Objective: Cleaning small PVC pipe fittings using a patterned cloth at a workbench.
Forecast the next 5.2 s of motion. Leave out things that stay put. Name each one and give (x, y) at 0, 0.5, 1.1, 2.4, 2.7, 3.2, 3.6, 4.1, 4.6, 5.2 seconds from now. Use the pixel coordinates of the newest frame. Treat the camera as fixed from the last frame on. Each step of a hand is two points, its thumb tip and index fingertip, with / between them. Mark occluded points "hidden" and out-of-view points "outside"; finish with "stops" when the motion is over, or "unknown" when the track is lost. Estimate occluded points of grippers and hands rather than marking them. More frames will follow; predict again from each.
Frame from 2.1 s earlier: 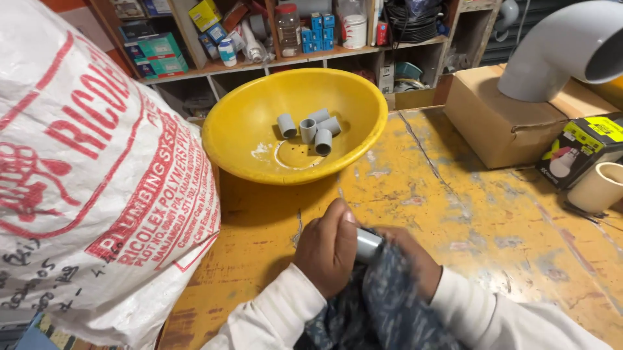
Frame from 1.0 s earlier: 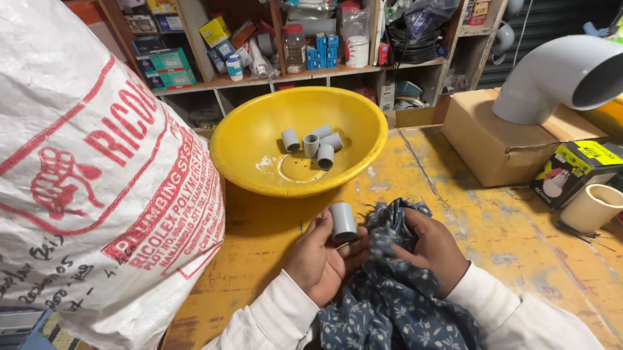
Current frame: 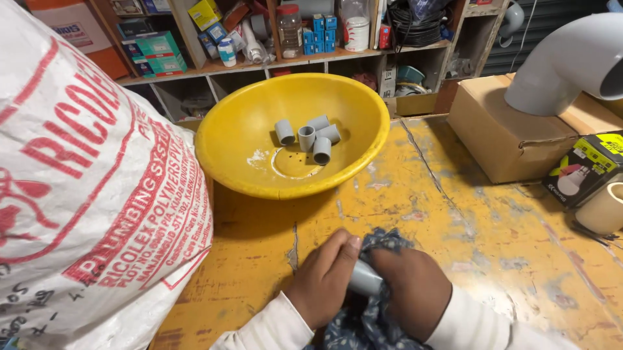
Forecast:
blue floral patterned cloth: (370, 309) (370, 314) outside (404, 326) (395, 318) (387, 333) (410, 336) outside (423, 328) (423, 326)
small gray PVC coupler: (364, 278) (362, 263) (382, 271) (356, 227) (373, 213) hidden hidden hidden (385, 237) (412, 247)
left hand: (358, 246)/(356, 248) (353, 234)/(350, 244) (372, 246)/(363, 250) (345, 215)/(342, 221) (362, 214)/(360, 215) (358, 239)/(362, 215) (350, 227)/(359, 224) (379, 244)/(377, 270) (376, 244)/(373, 225) (405, 261)/(399, 224)
right hand: (383, 289)/(369, 265) (386, 278)/(370, 261) (390, 276)/(380, 262) (404, 229)/(396, 232) (407, 226)/(395, 210) (387, 252)/(380, 246) (458, 244)/(447, 227) (406, 269)/(412, 255) (441, 227)/(435, 214) (453, 222)/(436, 222)

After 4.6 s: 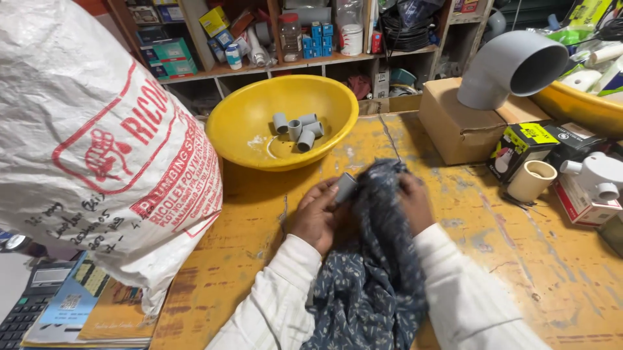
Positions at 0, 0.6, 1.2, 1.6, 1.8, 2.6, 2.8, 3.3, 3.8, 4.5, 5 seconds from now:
blue floral patterned cloth: (375, 262) (377, 264) (357, 277) (354, 276) (352, 276) (360, 269) (355, 281) (357, 274) (361, 268) (351, 266) (367, 267)
small gray PVC coupler: (344, 189) (361, 194) (348, 201) (352, 199) (357, 193) (351, 195) (357, 202) (360, 192) (351, 199) (344, 199) (338, 195)
left hand: (336, 192)/(336, 180) (354, 201)/(354, 179) (340, 193)/(343, 196) (349, 199)/(353, 194) (340, 198)/(352, 178) (342, 198)/(345, 165) (345, 195)/(344, 173) (345, 191)/(355, 178) (340, 195)/(351, 176) (336, 187)/(348, 193) (332, 194)/(333, 185)
right hand: (392, 187)/(390, 179) (404, 186)/(392, 186) (354, 237)/(354, 216) (356, 244)/(343, 223) (353, 239)/(343, 213) (354, 232)/(337, 208) (349, 241)/(352, 215) (356, 234)/(346, 213) (364, 226)/(340, 212) (348, 236)/(352, 217) (362, 219)/(362, 204)

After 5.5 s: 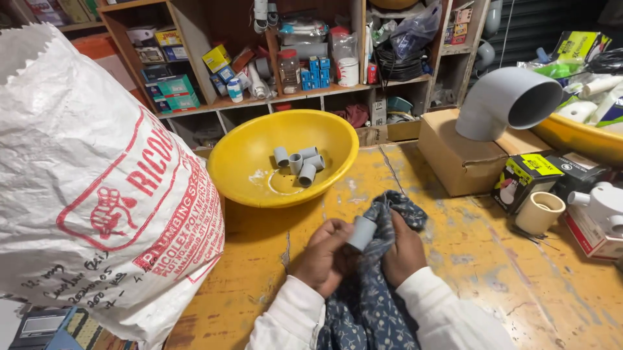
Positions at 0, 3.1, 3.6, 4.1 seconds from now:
blue floral patterned cloth: (375, 287) (378, 270) hidden hidden
small gray PVC coupler: (296, 163) (296, 163) (325, 177) (355, 191)
left hand: (349, 228)/(351, 228) (372, 242)/(367, 254) unknown

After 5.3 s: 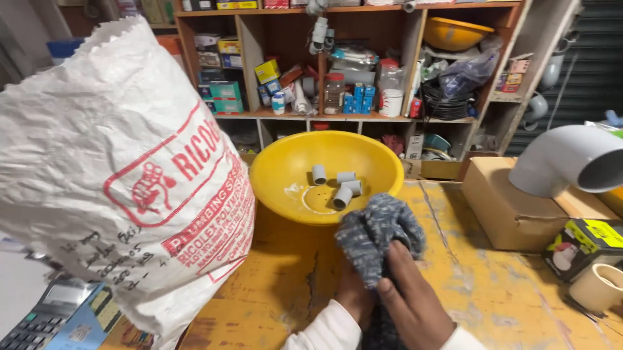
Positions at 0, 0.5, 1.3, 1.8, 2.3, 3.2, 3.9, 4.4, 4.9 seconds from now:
blue floral patterned cloth: (380, 248) (405, 270) (416, 290) (410, 292) (386, 262) (382, 303) (378, 298) (380, 306) (374, 297)
left hand: (378, 251)/(379, 234) (365, 251)/(369, 235) (378, 265)/(391, 239) (381, 249)/(382, 234) (382, 260)/(383, 265) (368, 249)/(370, 257) (371, 255)/(375, 255) (371, 250)/(374, 262) (363, 246)/(364, 261)
right hand: (396, 280)/(397, 261) (427, 262)/(416, 250) (449, 269)/(441, 246) (449, 254)/(429, 246) (394, 275)/(397, 267) (385, 279)/(375, 286) (380, 285)/(394, 280) (378, 287)/(382, 278) (382, 310)/(381, 286)

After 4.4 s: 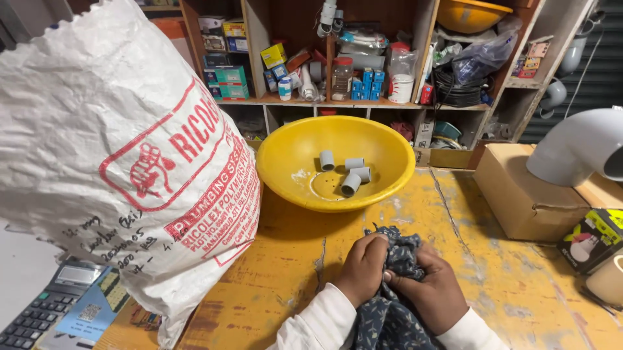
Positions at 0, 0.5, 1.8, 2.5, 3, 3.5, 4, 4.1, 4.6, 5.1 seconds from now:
blue floral patterned cloth: (391, 297) (385, 287) (396, 295) (401, 303) (407, 303) (405, 315) (401, 314) (404, 309) (409, 308) (415, 285)
left hand: (382, 240)/(385, 251) (373, 235)/(374, 251) (391, 259)/(397, 247) (392, 271)/(400, 262) (385, 270)/(399, 261) (395, 267)/(400, 259) (388, 273)/(397, 265) (385, 267)/(393, 257) (384, 265)/(384, 257) (399, 258)/(411, 254)
right hand: (389, 277)/(393, 268) (394, 301)/(392, 277) (419, 251)/(410, 253) (431, 277)/(416, 258) (420, 280)/(415, 272) (428, 274)/(417, 260) (419, 272)/(410, 262) (426, 266)/(419, 258) (424, 258)/(410, 259) (446, 245)/(437, 241)

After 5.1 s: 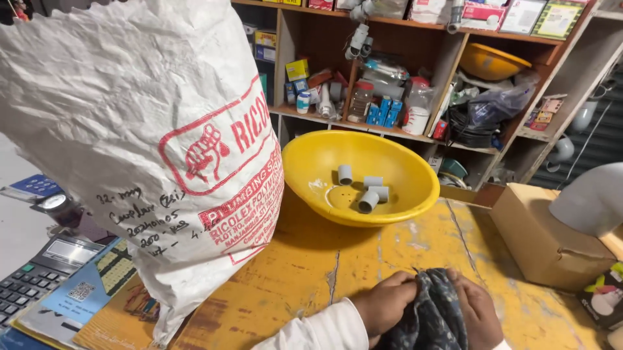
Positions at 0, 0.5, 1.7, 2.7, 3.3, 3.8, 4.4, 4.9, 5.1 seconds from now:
blue floral patterned cloth: (428, 316) (418, 315) (396, 326) (424, 344) (417, 346) outside (413, 349) (419, 311) (425, 313)
left hand: (417, 284)/(429, 282) (414, 269)/(423, 269) (385, 246)/(385, 271) (426, 264)/(412, 285) (411, 266)/(423, 272) (406, 264)/(408, 281) (408, 253)/(414, 279) (377, 253)/(374, 247) (379, 250)/(369, 249)
right hand: (461, 279)/(451, 273) (439, 283)/(430, 258) (412, 291)/(408, 263) (438, 301)/(431, 283) (442, 283)/(432, 273) (426, 284)/(421, 271) (445, 269)/(440, 267) (467, 272)/(460, 252) (485, 265)/(471, 268)

